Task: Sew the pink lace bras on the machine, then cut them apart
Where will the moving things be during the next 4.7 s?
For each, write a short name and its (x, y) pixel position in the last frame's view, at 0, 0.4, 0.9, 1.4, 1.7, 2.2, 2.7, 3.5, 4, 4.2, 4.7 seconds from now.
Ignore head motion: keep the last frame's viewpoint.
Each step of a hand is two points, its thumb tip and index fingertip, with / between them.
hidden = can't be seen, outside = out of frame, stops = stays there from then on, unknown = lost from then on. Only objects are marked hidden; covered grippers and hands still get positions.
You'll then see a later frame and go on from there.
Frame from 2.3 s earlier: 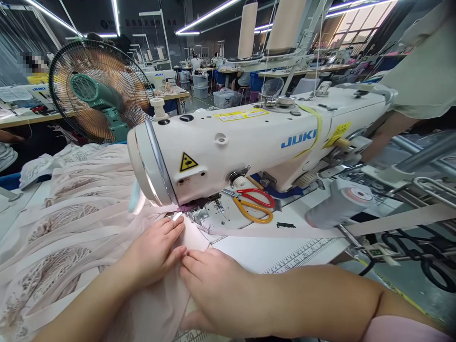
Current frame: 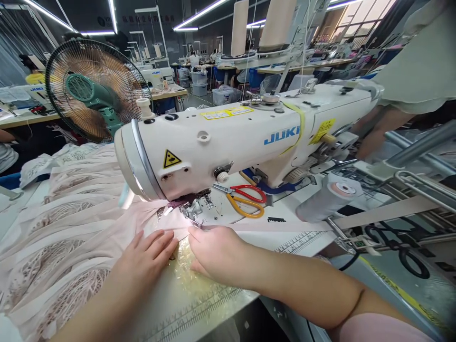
pink lace bra: (89, 280) (89, 268) (84, 259) (75, 266) (68, 271) (75, 274) (70, 213) stops
pink lace bra: hidden hidden hidden hidden outside outside outside outside (98, 310) (66, 327) (67, 302)
left hand: (155, 259)/(178, 243) (150, 246)/(175, 232) (148, 228)/(169, 219) unknown
right hand: (191, 268)/(198, 251) (188, 266)/(192, 245) (185, 265)/(189, 241) (186, 266)/(191, 245) outside outside outside (209, 326)/(214, 316) (173, 231)/(172, 229) (180, 237)/(181, 236) (205, 282)/(211, 268)

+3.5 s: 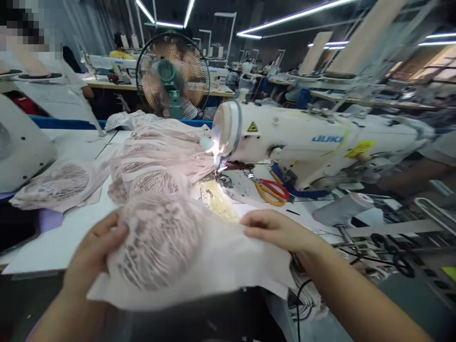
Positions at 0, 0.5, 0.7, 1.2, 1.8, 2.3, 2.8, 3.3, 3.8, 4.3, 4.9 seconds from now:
pink lace bra: (164, 252) (157, 211) (145, 208) (149, 194) (154, 189) (154, 190) (161, 188) (162, 184) (161, 184) (159, 186) (157, 185)
right hand: (240, 229)/(239, 233) (213, 185)/(209, 186) (216, 192)/(214, 193) (230, 222)/(234, 218) (231, 228)/(233, 219) (223, 224)/(221, 210) (218, 228)/(213, 210) (218, 224)/(218, 215) (219, 224)/(221, 223) stops

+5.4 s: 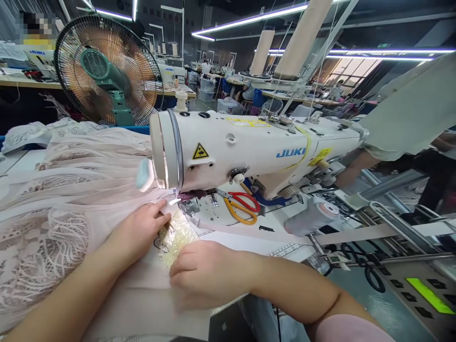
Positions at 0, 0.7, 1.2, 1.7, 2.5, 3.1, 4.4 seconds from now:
pink lace bra: (75, 255) (101, 244) outside (91, 294) (100, 290) (89, 268) (94, 254)
right hand: (175, 316)/(174, 287) (189, 330)/(184, 315) (215, 293)/(220, 300) (189, 232)/(184, 236) (171, 256)/(174, 235) (179, 264)/(180, 249) (181, 259)/(180, 240)

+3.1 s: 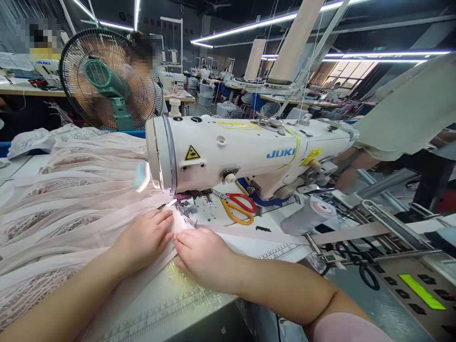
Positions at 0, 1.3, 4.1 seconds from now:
pink lace bra: (89, 266) (95, 253) (83, 238)
left hand: (171, 231)/(174, 220) (171, 223)/(172, 213) (95, 257)/(108, 229)
right hand: (176, 264)/(178, 249) (178, 259)/(178, 241) (180, 252)/(185, 248)

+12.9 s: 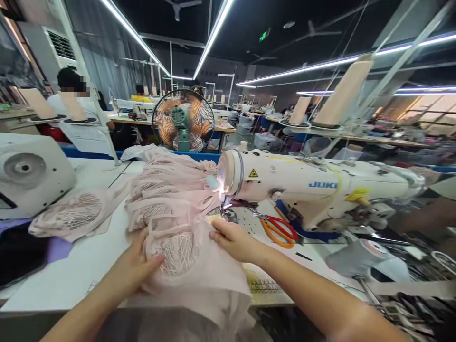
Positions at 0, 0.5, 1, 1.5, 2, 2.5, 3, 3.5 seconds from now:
pink lace bra: (182, 258) (152, 247) (158, 234) (164, 228) (165, 227) (168, 226) (172, 223) (172, 221)
right hand: (210, 234)/(219, 237) (220, 233)/(216, 235) (229, 250)/(233, 248) (236, 253)/(239, 249) (238, 262)/(234, 251) (234, 277)/(229, 260) (236, 274)/(229, 259) (238, 269)/(231, 258)

